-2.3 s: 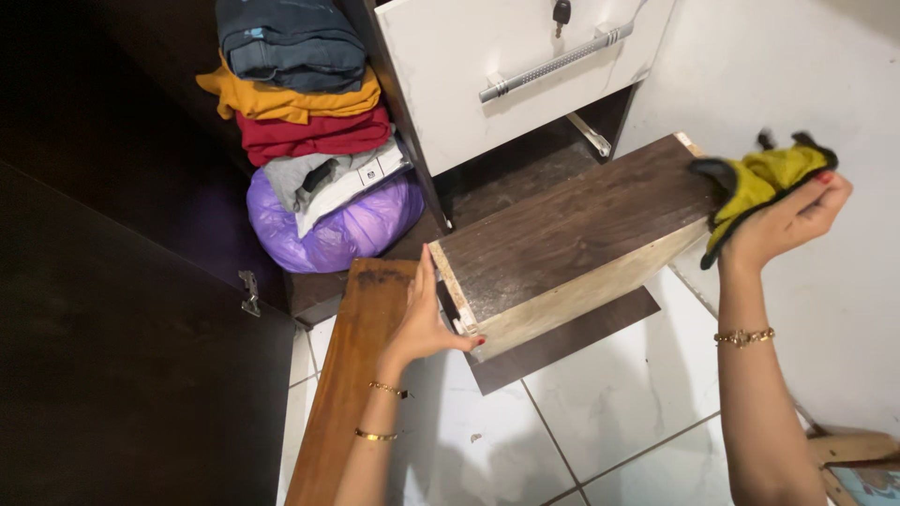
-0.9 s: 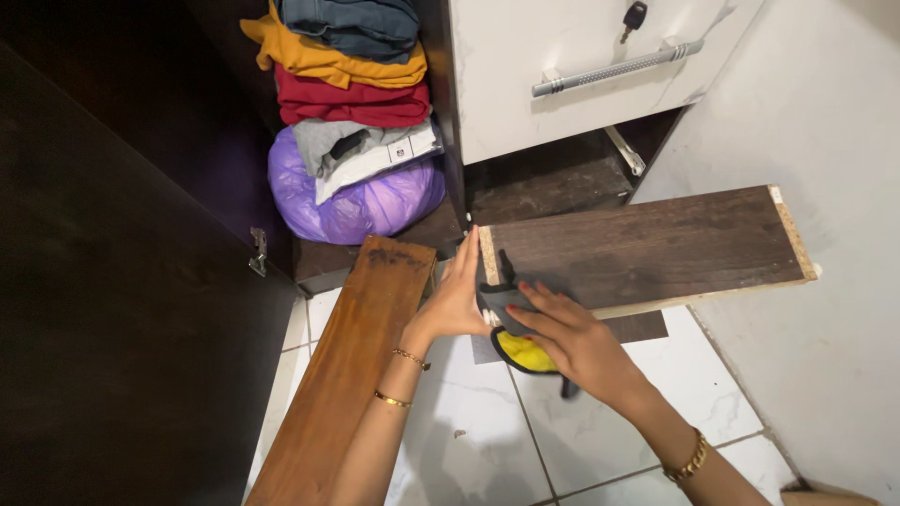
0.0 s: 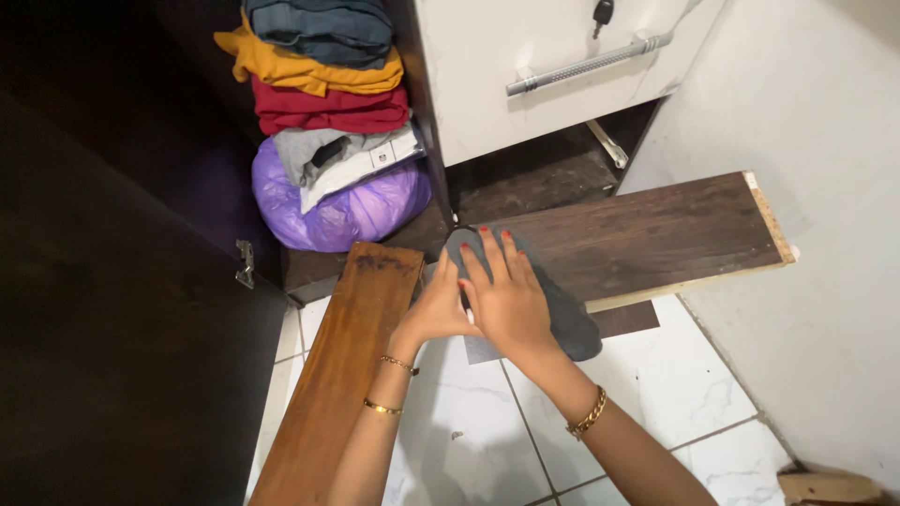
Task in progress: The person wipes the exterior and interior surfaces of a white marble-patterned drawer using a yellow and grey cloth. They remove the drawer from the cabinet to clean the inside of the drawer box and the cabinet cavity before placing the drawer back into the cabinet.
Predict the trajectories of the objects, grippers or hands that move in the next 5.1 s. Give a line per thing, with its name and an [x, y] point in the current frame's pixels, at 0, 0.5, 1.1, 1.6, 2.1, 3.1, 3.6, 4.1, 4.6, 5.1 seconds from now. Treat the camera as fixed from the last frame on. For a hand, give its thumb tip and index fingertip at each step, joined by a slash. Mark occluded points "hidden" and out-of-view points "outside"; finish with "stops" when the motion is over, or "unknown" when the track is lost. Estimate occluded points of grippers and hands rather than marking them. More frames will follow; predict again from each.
yellow and grey cloth: [527, 291] [704, 227] [539, 282] [607, 262] [719, 245] [726, 234] [565, 262] [604, 246] [727, 220] [561, 268]
right hand: [464, 283]/[467, 246] [695, 197]/[709, 173] [484, 277]/[488, 237] [600, 250]/[604, 219] [711, 227]/[715, 199] [724, 195]/[733, 172] [510, 244]/[515, 215] [566, 199]/[576, 197] [694, 172]/[700, 161] [512, 251]/[516, 219]

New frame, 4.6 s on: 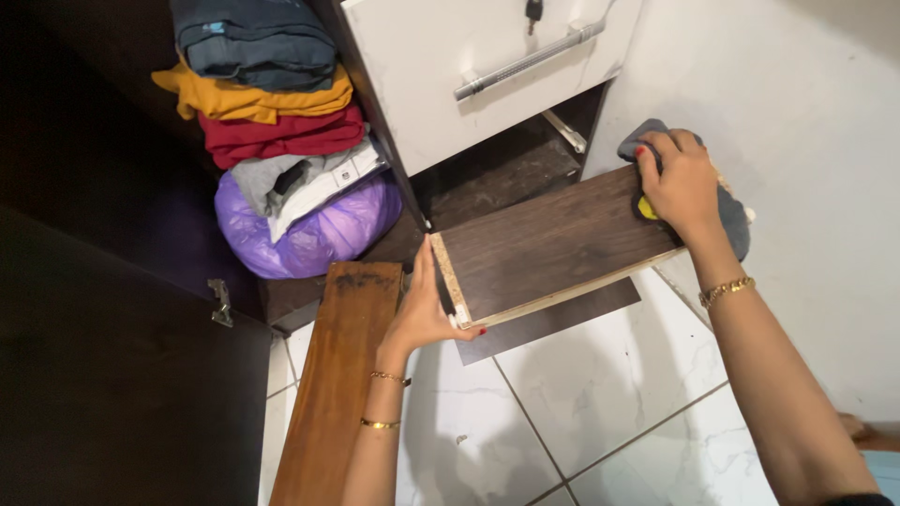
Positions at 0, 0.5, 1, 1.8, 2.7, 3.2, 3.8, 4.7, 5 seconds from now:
dark wooden drawer with white front: [570, 253] [574, 248] [578, 246] [572, 243] [592, 287] [617, 312] [603, 315] [565, 316] [555, 315]
yellow and grey cloth: [678, 190] [528, 259] [501, 270] [706, 196] [687, 255] [676, 329] [692, 342] [663, 352] [650, 355]
left hand: [482, 333]/[423, 233] [480, 335]/[424, 236] [479, 337]/[426, 238] [482, 336]/[428, 238] [482, 375]/[445, 284] [461, 329]/[476, 313] [501, 339]/[499, 343] [397, 302]/[396, 291] [389, 299]/[385, 291]
right hand: [640, 148]/[644, 137] [479, 249]/[478, 217] [489, 267]/[482, 236] [708, 165]/[730, 137] [640, 233]/[637, 203] [584, 312]/[602, 298] [649, 355]/[656, 338] [659, 358]/[657, 348] [645, 361]/[644, 350]

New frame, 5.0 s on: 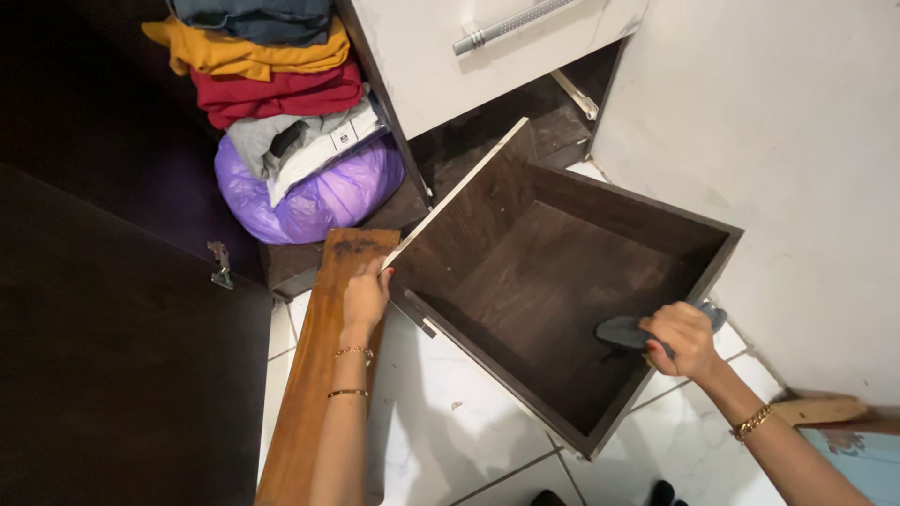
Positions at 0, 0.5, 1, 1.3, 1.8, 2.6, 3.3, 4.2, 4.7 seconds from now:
dark wooden drawer with white front: [555, 288] [545, 283] [538, 275] [536, 284] [535, 286] [576, 278] [590, 275] [569, 243] [555, 252]
yellow and grey cloth: [651, 330] [635, 337] [619, 337] [657, 318] [640, 363] [720, 216] [765, 227] [725, 218] [705, 263]
left hand: [388, 269]/[384, 260] [385, 271]/[384, 263] [390, 273]/[388, 259] [394, 275]/[392, 263] [447, 236]/[437, 220] [446, 293]/[436, 283] [441, 345]/[430, 331] [458, 370]/[440, 339] [460, 388]/[447, 369]
right hand: [645, 336]/[645, 326] [631, 348]/[631, 337] [612, 347]/[614, 337] [665, 313]/[673, 307] [625, 342]/[661, 338] [704, 247]/[723, 218] [743, 259]/[760, 240] [703, 235]/[723, 226] [691, 276]/[710, 265]

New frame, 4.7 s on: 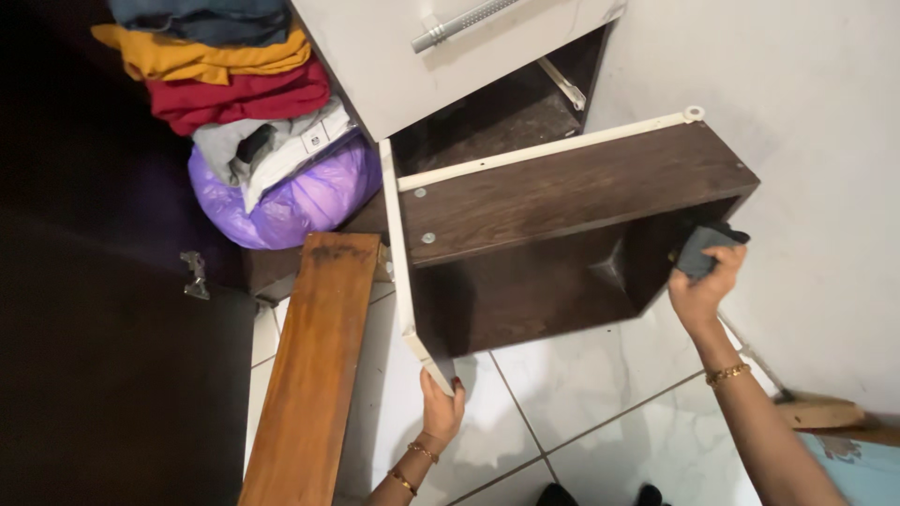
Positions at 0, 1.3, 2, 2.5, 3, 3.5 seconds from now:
dark wooden drawer with white front: [548, 242] [535, 215] [532, 211] [536, 199] stops
yellow and grey cloth: [703, 249] [554, 279] [616, 244] [604, 251] [549, 275] [536, 281]
left hand: [457, 382]/[444, 363] [436, 227]/[416, 198] [451, 237]/[419, 198] [447, 231]/[417, 187] [445, 226]/[413, 186] [431, 231]/[418, 188]
right hand: [689, 263]/[708, 251] [548, 277]/[552, 248] [590, 258]/[593, 248] [582, 253]/[588, 257] [552, 266]/[549, 251] [537, 268]/[537, 258]

